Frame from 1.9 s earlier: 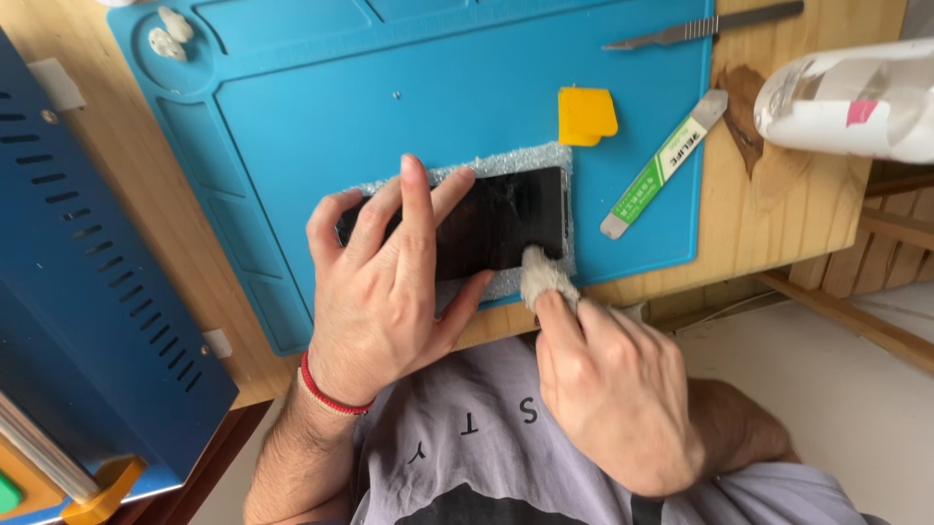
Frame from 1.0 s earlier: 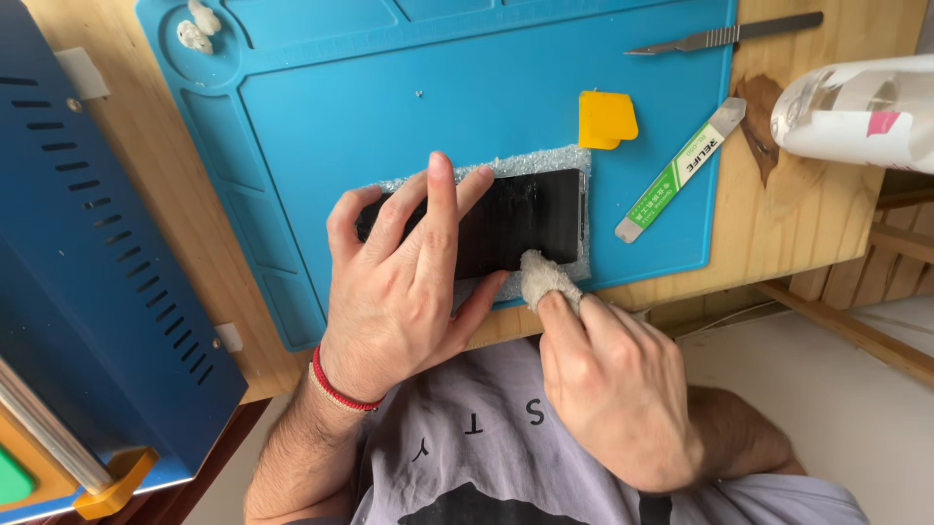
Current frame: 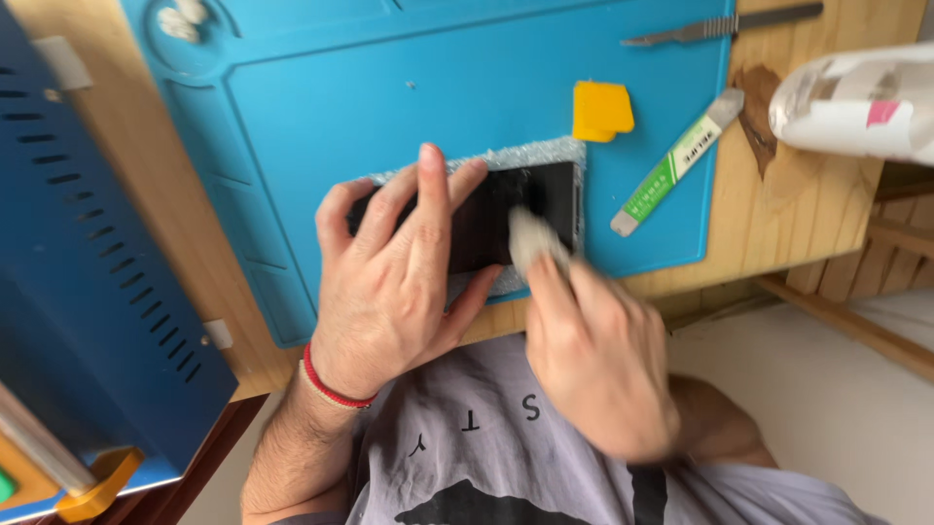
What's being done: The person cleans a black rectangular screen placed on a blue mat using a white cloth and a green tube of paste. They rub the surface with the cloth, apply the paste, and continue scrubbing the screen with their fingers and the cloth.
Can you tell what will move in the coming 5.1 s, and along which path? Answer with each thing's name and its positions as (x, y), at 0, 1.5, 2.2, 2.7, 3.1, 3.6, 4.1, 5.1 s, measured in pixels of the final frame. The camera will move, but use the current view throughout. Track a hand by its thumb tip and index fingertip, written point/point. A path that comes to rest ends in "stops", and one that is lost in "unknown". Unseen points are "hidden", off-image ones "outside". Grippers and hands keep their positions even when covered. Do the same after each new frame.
white cleaning cloth: (534, 241) (539, 201) (540, 199) (542, 221) (543, 220) (551, 205) (567, 284) (558, 257)
black phone screen: (466, 222) (464, 225) (464, 226) (463, 225) (463, 224) (463, 223) (459, 221) (437, 231)
left hand: (499, 252)/(438, 155) (494, 254)/(444, 156) (496, 254)/(443, 157) (497, 254)/(444, 155) (497, 254)/(444, 155) (496, 251)/(448, 156) (494, 249)/(441, 154) (497, 275)/(426, 149)
right hand: (545, 289)/(535, 271) (548, 250)/(543, 236) (551, 250)/(547, 244) (554, 270)/(545, 248) (558, 276)/(547, 248) (566, 250)/(554, 243) (592, 309)/(598, 328) (597, 237)/(613, 277)

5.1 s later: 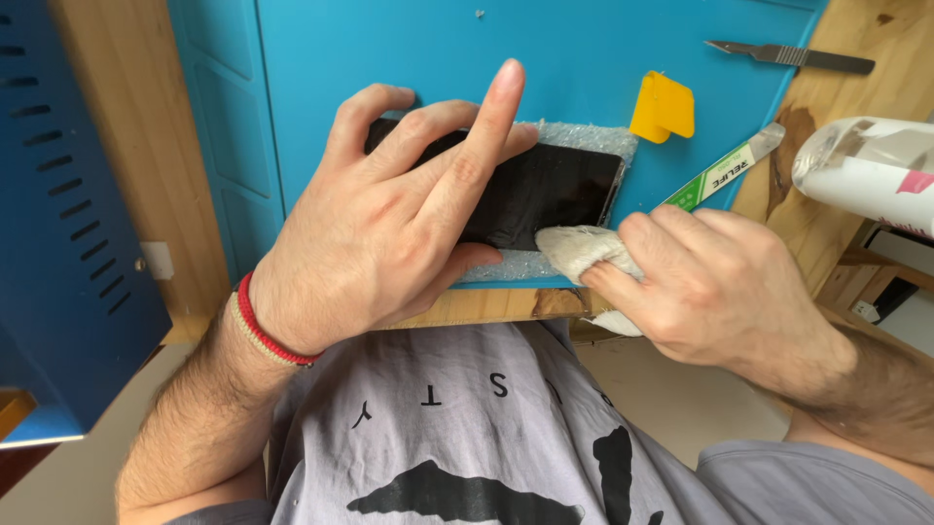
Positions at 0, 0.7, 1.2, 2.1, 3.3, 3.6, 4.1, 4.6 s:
white cleaning cloth: (581, 252) (589, 266) (582, 266) (558, 276) (580, 245) (577, 247) (585, 298) (586, 277)
right hand: (631, 240)/(633, 285) (615, 260)/(628, 297) (595, 261)/(631, 305) (580, 268)/(604, 307) (630, 241)/(623, 278) (619, 248)/(601, 271) (602, 301)/(624, 324) (608, 290)/(610, 314)

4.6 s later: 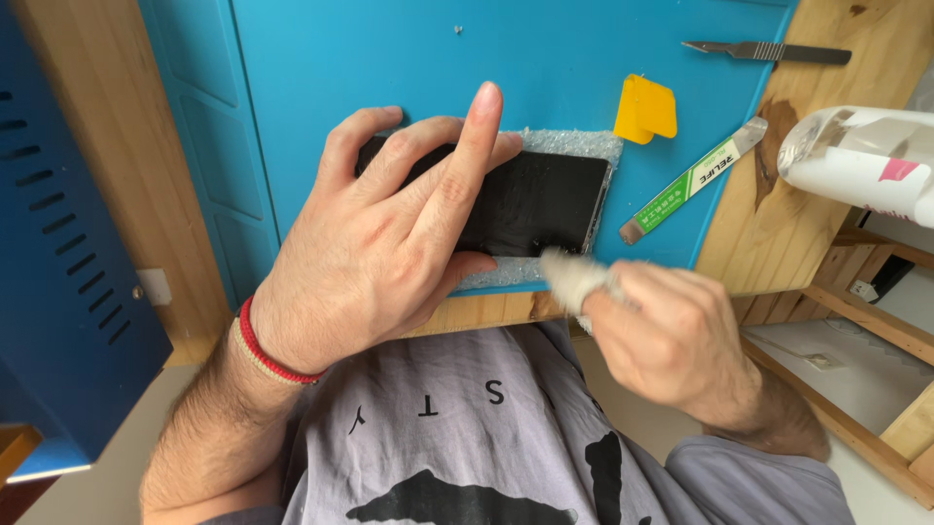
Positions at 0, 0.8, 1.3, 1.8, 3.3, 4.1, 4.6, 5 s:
white cleaning cloth: (576, 279) (541, 384) (549, 353) (544, 280) (539, 264) (541, 243) (516, 263) (550, 235)
left hand: (528, 270)/(489, 102) (511, 265)/(492, 117) (521, 257)/(500, 115) (525, 254)/(492, 113) (529, 250)/(494, 112) stops
right hand: (598, 291)/(602, 314) (563, 415)/(562, 409) (564, 395)/(564, 363) (563, 292)/(548, 312) (543, 293)/(529, 282) (546, 282)/(525, 266) (525, 300)/(509, 293) (563, 281)/(541, 257)

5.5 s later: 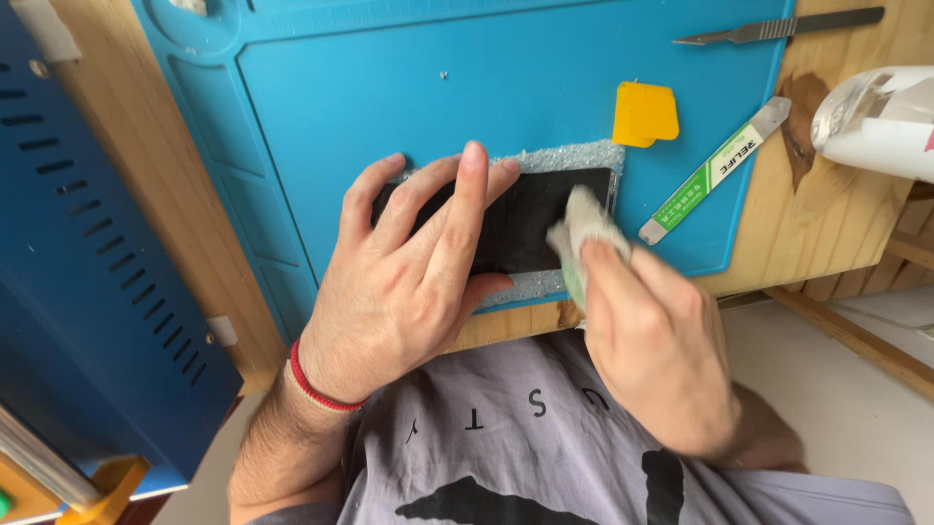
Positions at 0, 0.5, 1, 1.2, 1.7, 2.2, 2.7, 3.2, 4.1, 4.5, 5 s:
white cleaning cloth: (587, 230) (569, 207) (552, 379) (567, 437) (631, 435) (550, 399) (581, 400) (601, 342) (620, 346) (616, 298) (597, 307)
green and white metal pry tool: (715, 171) (715, 171) (715, 171) (715, 171) (715, 171) (674, 232) (636, 291) (598, 347) (629, 376) (661, 306) (655, 294)
black phone screen: (490, 225) (494, 219) (489, 219) (489, 209) (477, 211) stops
left hand: (527, 256)/(479, 156) (526, 258)/(477, 156) (515, 285)/(493, 171) (537, 317)/(529, 197) (634, 474)/(635, 407) (560, 423)/(554, 394) (582, 406)/(577, 362) (577, 388)/(583, 366) (612, 386)/(627, 382) (612, 439)/(629, 386) (550, 345)/(508, 340)
right hand: (598, 267)/(584, 252) (586, 249)/(562, 227) (571, 393)/(571, 415) (585, 491)/(621, 478) (656, 438)/(644, 438) (700, 225)/(716, 242) (585, 391)/(580, 394) (598, 368)/(595, 354) (659, 393)/(621, 315) (617, 301)/(643, 282) (610, 258)/(607, 242)

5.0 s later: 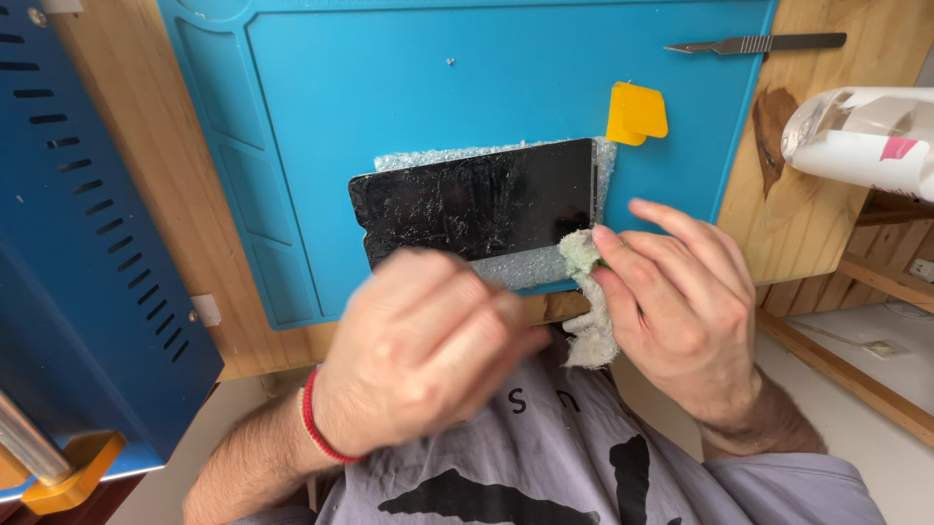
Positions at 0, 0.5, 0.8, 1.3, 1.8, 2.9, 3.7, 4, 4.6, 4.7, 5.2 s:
white cleaning cloth: (588, 299) (583, 310) (588, 305) (536, 292) (522, 292) (533, 304) (524, 287) (544, 278) (536, 279) (518, 272) (518, 271)
green and white metal pry tool: (640, 292) (635, 276) (626, 265) (569, 272) (552, 269) (585, 273) (579, 248) (608, 233) (589, 232) (557, 223) (556, 212)
left hand: (551, 325)/(510, 320) (512, 237)/(506, 141) (505, 254)/(479, 127) (494, 261)/(462, 117) (512, 293)/(459, 115) (513, 297)/(450, 118) (506, 289)/(447, 115) (510, 278)/(451, 112) (502, 280)/(460, 118) (498, 284)/(456, 107) (503, 285)/(452, 104)
right hand: (602, 253)/(599, 238) (586, 286)/(572, 259) (609, 254)/(563, 241) (549, 262)/(518, 253) (533, 260)/(501, 249) (580, 266)/(521, 247) (570, 239)/(520, 223) (609, 217)/(552, 218) (592, 232)/(533, 214) (560, 219)/(504, 201) (568, 198)/(501, 189)

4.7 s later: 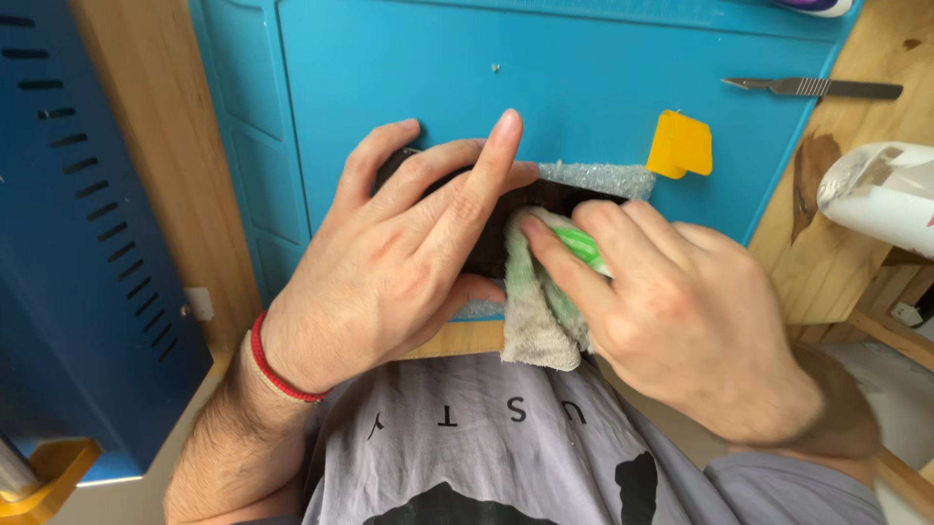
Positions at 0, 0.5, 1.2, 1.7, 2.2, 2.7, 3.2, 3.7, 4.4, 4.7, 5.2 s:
white cleaning cloth: (540, 299) (540, 298) (565, 295) (570, 292) (571, 293) (568, 293) (577, 291) (573, 295) (639, 493) (605, 342) (541, 320)
green and white metal pry tool: (582, 248) (581, 237) (630, 224) (639, 223) (646, 222) (642, 224) (662, 216) (652, 224) (723, 456) (662, 316) (555, 258)
black phone screen: (496, 222) (487, 219) (497, 226) (500, 224) (497, 223) (499, 224) (499, 225) (500, 225) (487, 240) (466, 250) (452, 223)
left hand: (527, 319)/(505, 125) (532, 319)/(501, 121) (502, 295)/(499, 128) (502, 294)/(501, 126) (498, 292)/(496, 128) (504, 286)/(499, 129) (499, 292)/(495, 127) (500, 288)/(501, 130) (497, 340)/(515, 174) (472, 320)/(434, 145) (454, 279)/(412, 155)
right hand: (590, 248)/(532, 222) (603, 228)/(531, 210) (661, 232)/(575, 205) (665, 226)/(581, 203) (674, 230)/(589, 203) (667, 225)/(595, 200) (685, 221)/(606, 203) (677, 236)/(593, 205) outside/(717, 480) (626, 325)/(622, 314) (550, 249)/(490, 237)

